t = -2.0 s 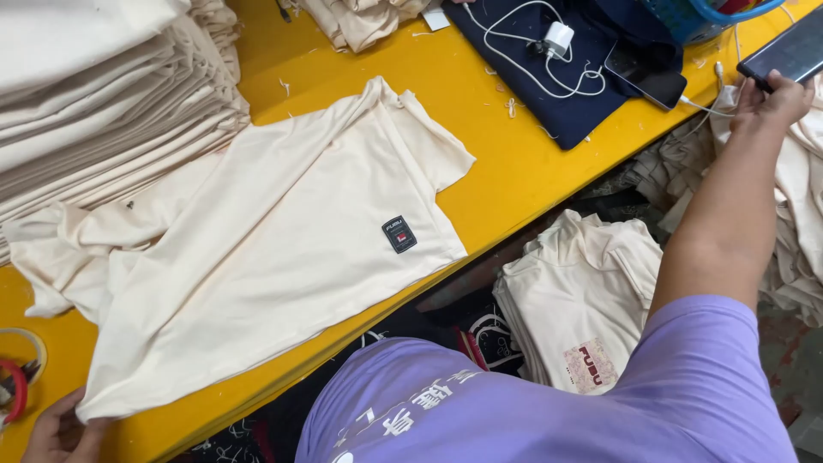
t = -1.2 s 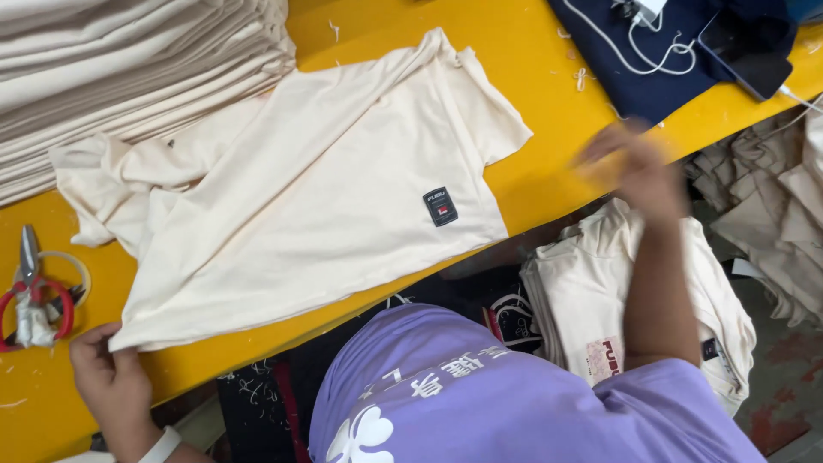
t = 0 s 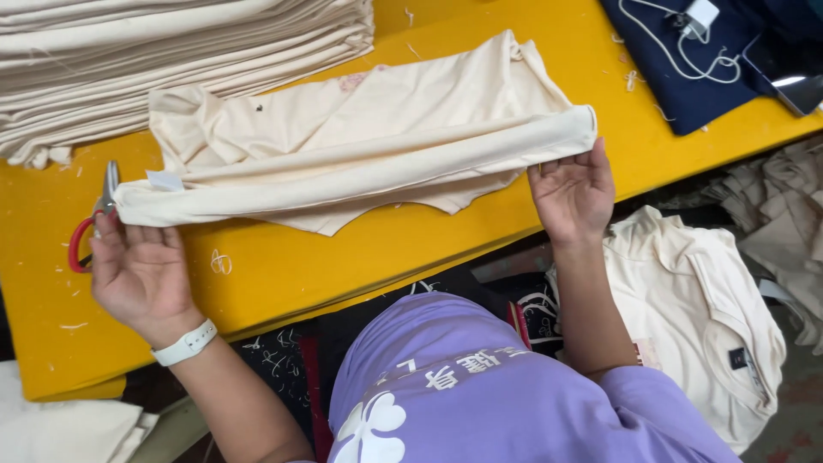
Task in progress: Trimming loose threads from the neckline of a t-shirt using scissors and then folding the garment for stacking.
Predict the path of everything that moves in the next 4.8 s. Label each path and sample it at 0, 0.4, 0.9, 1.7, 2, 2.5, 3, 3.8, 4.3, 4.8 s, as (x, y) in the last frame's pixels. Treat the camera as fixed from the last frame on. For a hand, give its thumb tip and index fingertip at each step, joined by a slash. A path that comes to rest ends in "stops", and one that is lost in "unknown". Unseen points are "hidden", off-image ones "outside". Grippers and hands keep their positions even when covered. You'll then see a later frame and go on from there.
cream t-shirt: (366, 141) (368, 143) (396, 136) (410, 144) (401, 144) (378, 143) (378, 139) (362, 133) stops
red-handled scissors: (103, 212) (103, 212) (103, 212) (103, 212) (103, 212) (103, 212) (103, 212) (264, 216) (399, 192) (377, 195)
left hand: (100, 239)/(101, 218) (95, 250)/(101, 223) (177, 251)/(134, 209) (238, 274)/(253, 224) (257, 248)/(205, 221) (182, 236)/(151, 209) (64, 181)/(11, 124) (297, 210)/(266, 195) (426, 194)/(399, 194) (409, 193)/(379, 188)
right hand: (599, 145)/(586, 130) (633, 141)/(607, 119) (690, 87)/(657, 59) (638, 89)/(630, 89) (662, 99)/(644, 120) (671, 117)/(631, 153) (611, 137)/(626, 86) (444, 188)/(461, 136) (437, 195)/(461, 145) (434, 196)/(455, 144)

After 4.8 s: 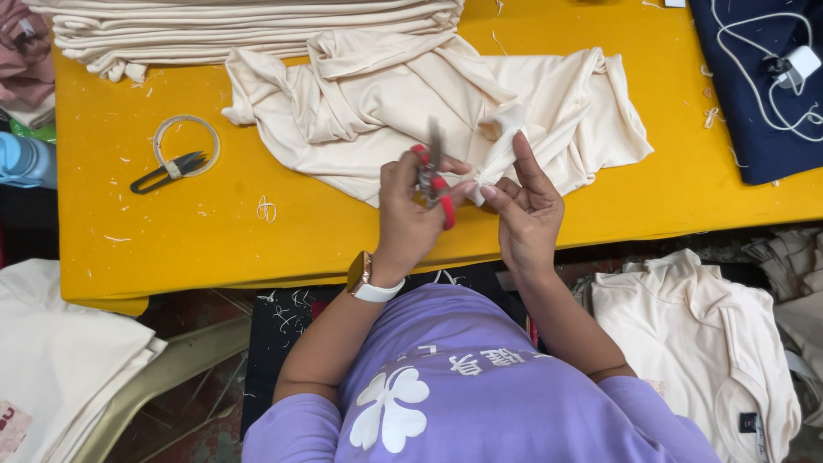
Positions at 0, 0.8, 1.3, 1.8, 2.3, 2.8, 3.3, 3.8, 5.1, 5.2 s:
red-handled scissors: (435, 177) (403, 170) (454, 213) (452, 216) (445, 190) (463, 188) (424, 207) (433, 208) (415, 192) (414, 201)
left hand: (469, 181)/(441, 170) (427, 186)/(417, 161) (448, 243)/(446, 213) (445, 243)/(443, 228) (472, 200)/(465, 181) (470, 197)/(467, 174) (410, 232)/(410, 198) (418, 229)/(422, 186) (448, 191)/(428, 183) (428, 206)/(417, 191)
right hand: (485, 190)/(520, 143) (497, 190)/(534, 138) (501, 196)/(545, 140) (495, 193)/(539, 141) (492, 191)/(527, 140) (487, 192)/(522, 146) (490, 187)/(529, 136) (485, 190)/(528, 143) (472, 197)/(510, 151) (477, 196)/(515, 149)

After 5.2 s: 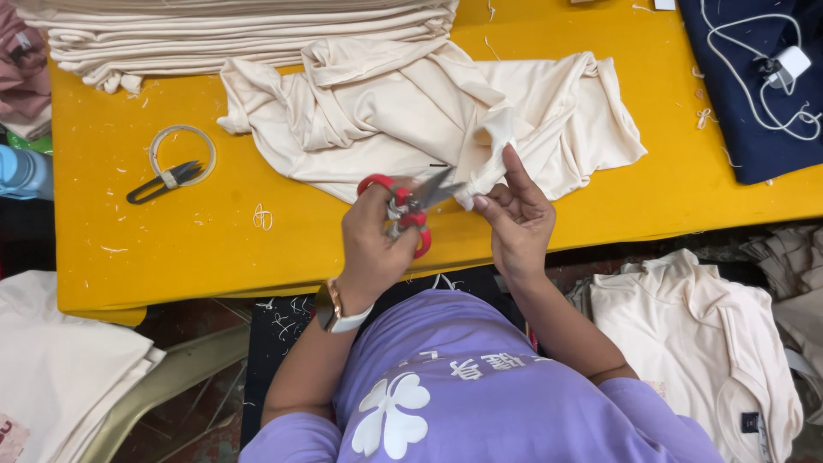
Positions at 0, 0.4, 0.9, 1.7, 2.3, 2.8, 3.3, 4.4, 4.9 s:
red-handled scissors: (409, 208) (414, 217) (449, 184) (447, 223) (437, 216) (456, 192) (466, 200) (428, 183) (426, 180)
left hand: (424, 212)/(412, 198) (424, 233)/(414, 215) (474, 194)/(454, 179) (439, 256)/(439, 219) (435, 245)/(443, 207) (469, 200)/(460, 180) (466, 215)/(458, 194) (470, 202)/(448, 189) (466, 201)/(445, 187)
right hand: (473, 201)/(510, 154) (490, 198)/(511, 155) (484, 203)/(510, 149) (492, 205)/(525, 148) (488, 201)/(524, 146) (482, 202)/(516, 149) (481, 201)/(515, 151) (486, 206)/(531, 177) (479, 207)/(519, 179)

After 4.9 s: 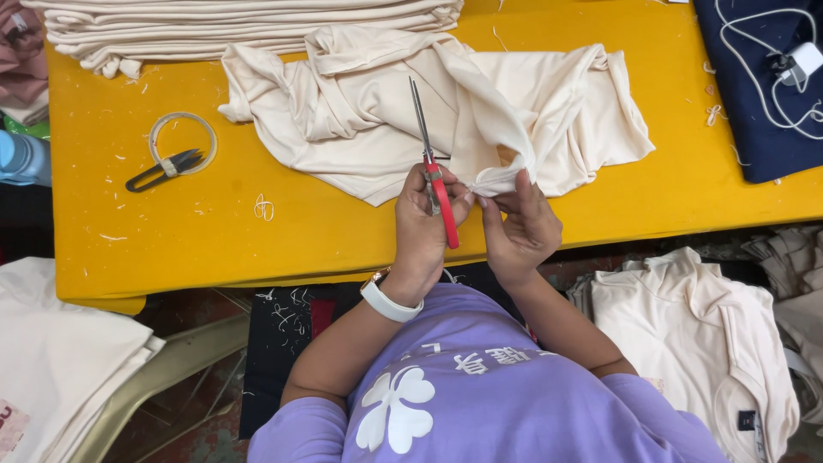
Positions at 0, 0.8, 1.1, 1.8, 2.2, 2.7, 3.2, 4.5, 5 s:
red-handled scissors: (433, 174) (445, 194) (465, 191) (447, 160) (439, 158) (436, 158) (430, 154) (415, 213) (413, 217)
left hand: (474, 196)/(453, 181) (479, 201)/(452, 191) (476, 209)/(461, 193) (480, 186)/(458, 167) (479, 184)/(456, 169) (478, 185)/(455, 169) (472, 184)/(452, 167) (404, 226)/(401, 208) (395, 229)/(399, 208)
right hand: (486, 202)/(528, 174) (493, 194)/(519, 144) (494, 194)/(523, 144) (495, 188)/(518, 162) (491, 193)/(494, 186) (487, 192)/(490, 188) (485, 195)/(489, 189) (509, 181)/(514, 188) (513, 191)/(520, 196)

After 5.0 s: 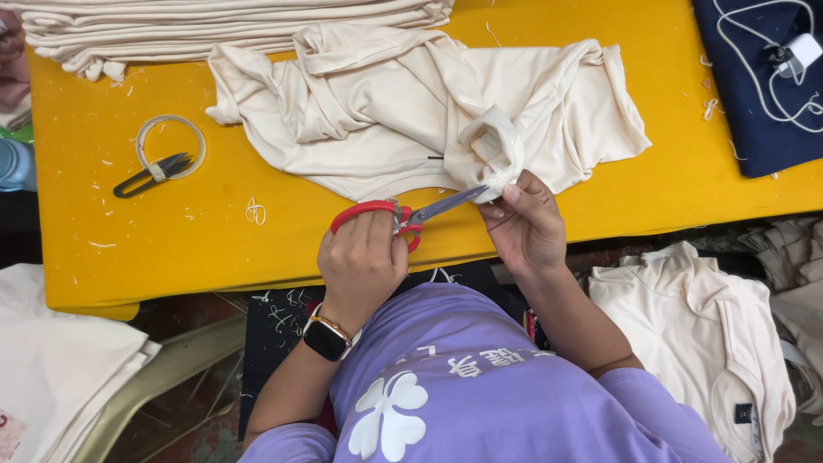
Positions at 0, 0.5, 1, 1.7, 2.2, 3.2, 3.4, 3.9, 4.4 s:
red-handled scissors: (406, 219) (411, 215) (405, 203) (442, 171) (457, 201) (422, 183) (417, 178) (439, 188) (428, 189)
left hand: (388, 231)/(392, 210) (393, 230)/(396, 207) (416, 221)/(409, 204) (465, 202)/(450, 174) (461, 201)/(454, 191) (462, 204)/(436, 189) (466, 201)/(439, 187) (472, 218)/(451, 196) (447, 201)/(423, 188)
right hand: (506, 191)/(515, 196) (503, 190)/(510, 199) (499, 191)/(504, 196) (493, 194)/(501, 198) (487, 191)/(489, 199) (485, 196)/(500, 196) (484, 199)/(500, 200) (482, 192)/(497, 195) (497, 188)/(514, 173)

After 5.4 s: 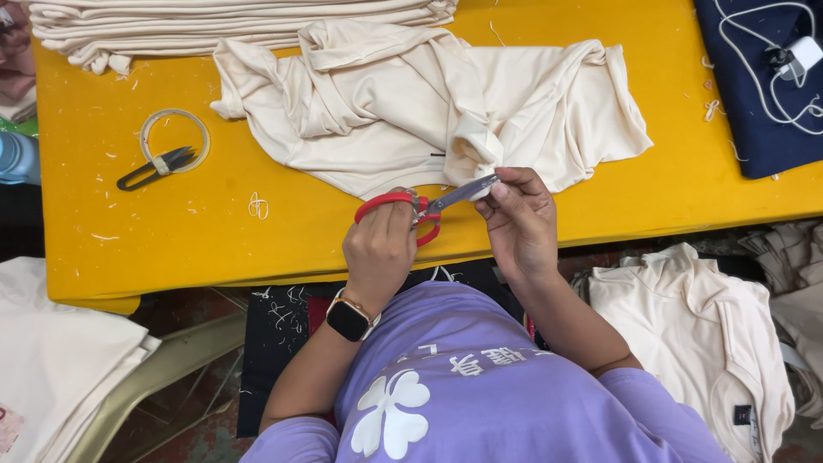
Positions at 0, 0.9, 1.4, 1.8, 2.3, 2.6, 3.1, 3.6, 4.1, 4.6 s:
red-handled scissors: (424, 208) (444, 168) (434, 183) (426, 173) (437, 176) (440, 194) (436, 176) (436, 164) (433, 169) (466, 203)
left hand: (406, 218)/(410, 203) (471, 194)/(449, 167) (471, 201)/(449, 185) (470, 194)/(445, 178) (475, 206)/(452, 182) (474, 214)/(453, 193) (473, 196)/(447, 178) (466, 194)/(441, 169) (463, 185)/(440, 168) (467, 205)/(460, 189)
right hand: (496, 187)/(499, 174) (493, 187)/(496, 176) (493, 187)/(500, 180) (489, 192)/(498, 186) (485, 198)/(492, 192) (487, 190)/(493, 183) (487, 191)/(496, 189) (467, 191)/(472, 194) (486, 191)/(488, 175) (481, 199)/(487, 171)

